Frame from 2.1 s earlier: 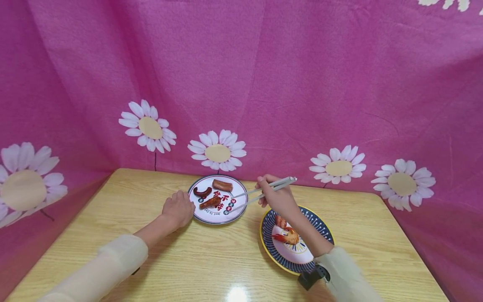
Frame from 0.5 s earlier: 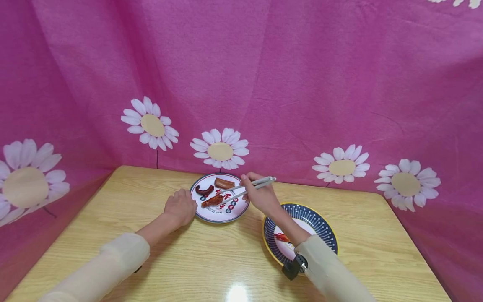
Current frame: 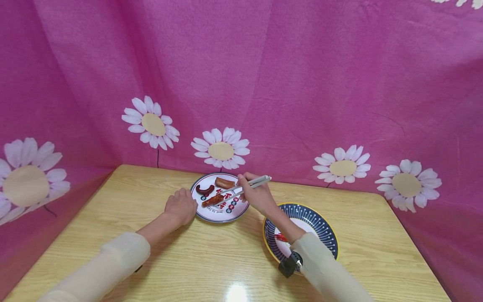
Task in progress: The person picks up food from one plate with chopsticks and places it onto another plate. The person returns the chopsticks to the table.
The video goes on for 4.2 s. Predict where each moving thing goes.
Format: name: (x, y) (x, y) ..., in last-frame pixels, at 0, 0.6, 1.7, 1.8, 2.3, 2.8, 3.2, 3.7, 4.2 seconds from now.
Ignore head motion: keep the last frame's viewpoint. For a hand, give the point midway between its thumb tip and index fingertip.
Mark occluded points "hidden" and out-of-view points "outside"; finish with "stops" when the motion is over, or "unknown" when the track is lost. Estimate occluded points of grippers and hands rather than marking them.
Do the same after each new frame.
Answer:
pair of silver chopsticks: (243, 189) (245, 187) (256, 187) (258, 187) (265, 188) (276, 190) (281, 191) (293, 191) (303, 194)
brown chicken wing: (214, 200) (213, 200) (221, 198) (222, 197) (226, 198) (234, 198) (239, 196) (247, 195) (256, 196)
right hand: (242, 180) (245, 177) (255, 176) (256, 175) (264, 177) (274, 178) (280, 177) (292, 178) (302, 181)

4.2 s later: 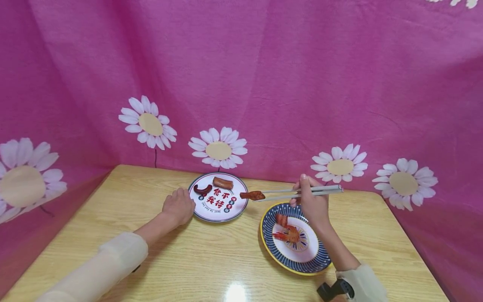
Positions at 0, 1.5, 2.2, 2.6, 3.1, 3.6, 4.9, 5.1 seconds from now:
pair of silver chopsticks: (300, 193) (323, 207) (333, 211) (339, 213) stops
brown chicken wing: (254, 195) (277, 205) (286, 209) (291, 210) (294, 213) (294, 214) stops
right hand: (299, 180) (326, 193) (334, 197) (340, 199) stops

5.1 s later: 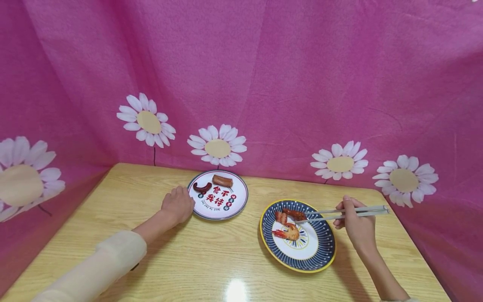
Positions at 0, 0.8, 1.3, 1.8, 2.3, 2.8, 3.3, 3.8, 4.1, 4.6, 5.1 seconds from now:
pair of silver chopsticks: (342, 213) (341, 209) (334, 202) (316, 193) (296, 189) (280, 185) (268, 184) (257, 182) (254, 181) (246, 178) (242, 177)
right hand: (339, 200) (337, 195) (330, 189) (312, 181) (291, 177) (277, 174) (263, 174) (252, 174) (249, 172) (243, 169) (238, 168)

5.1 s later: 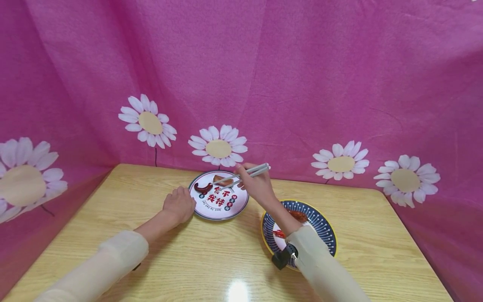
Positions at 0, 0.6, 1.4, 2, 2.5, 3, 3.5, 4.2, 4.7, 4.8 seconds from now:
pair of silver chopsticks: (242, 177) (239, 175) (235, 176) (232, 179) (234, 179) (236, 180) (240, 181) (248, 180) (258, 181) (263, 180)
dark red curled octopus tentacle: (203, 190) (203, 190) (203, 190) (203, 190) (208, 188) (209, 191) (210, 190) (215, 189) (225, 191) (228, 192)
right hand: (239, 168) (236, 167) (231, 169) (229, 172) (233, 172) (236, 171) (239, 171) (248, 169) (259, 168) (263, 169)

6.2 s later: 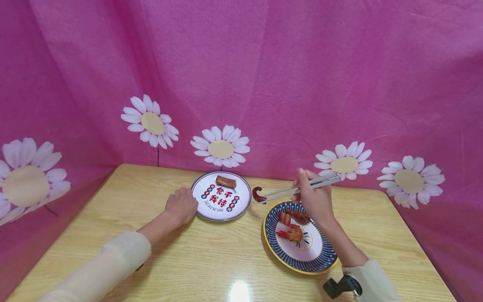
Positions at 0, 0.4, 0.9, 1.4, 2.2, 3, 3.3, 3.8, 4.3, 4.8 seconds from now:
pair of silver chopsticks: (300, 188) (311, 191) (321, 195) (331, 202) (344, 210) (356, 216) (359, 217) (364, 221) (366, 223) (367, 225)
dark red curled octopus tentacle: (257, 196) (262, 197) (270, 199) (282, 206) (294, 214) (304, 219) (306, 219) (309, 222) (312, 224) (312, 227)
right hand: (297, 176) (306, 177) (316, 180) (326, 187) (338, 196) (349, 202) (351, 202) (356, 205) (359, 207) (360, 209)

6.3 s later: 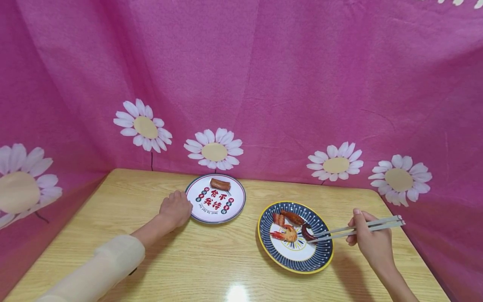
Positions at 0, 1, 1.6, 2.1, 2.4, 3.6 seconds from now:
pair of silver chopsticks: (355, 230) (358, 224) (351, 215) (337, 206) (328, 202) (298, 186)
right hand: (350, 214) (350, 209) (344, 200) (333, 192) (322, 188) (294, 175)

